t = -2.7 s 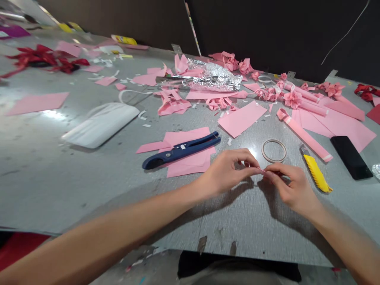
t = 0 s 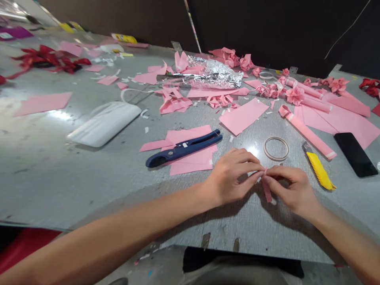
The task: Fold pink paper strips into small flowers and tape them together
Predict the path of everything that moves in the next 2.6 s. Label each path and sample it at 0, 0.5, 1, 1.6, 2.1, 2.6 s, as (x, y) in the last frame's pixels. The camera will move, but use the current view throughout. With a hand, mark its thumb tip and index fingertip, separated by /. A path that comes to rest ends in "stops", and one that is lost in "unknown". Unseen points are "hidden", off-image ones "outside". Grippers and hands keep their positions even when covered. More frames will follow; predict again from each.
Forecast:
right hand: (263, 176)/(262, 193) (263, 176)/(267, 194) (262, 177)/(268, 197) (261, 177)/(267, 201) (262, 176)/(265, 196) (263, 176)/(266, 196)

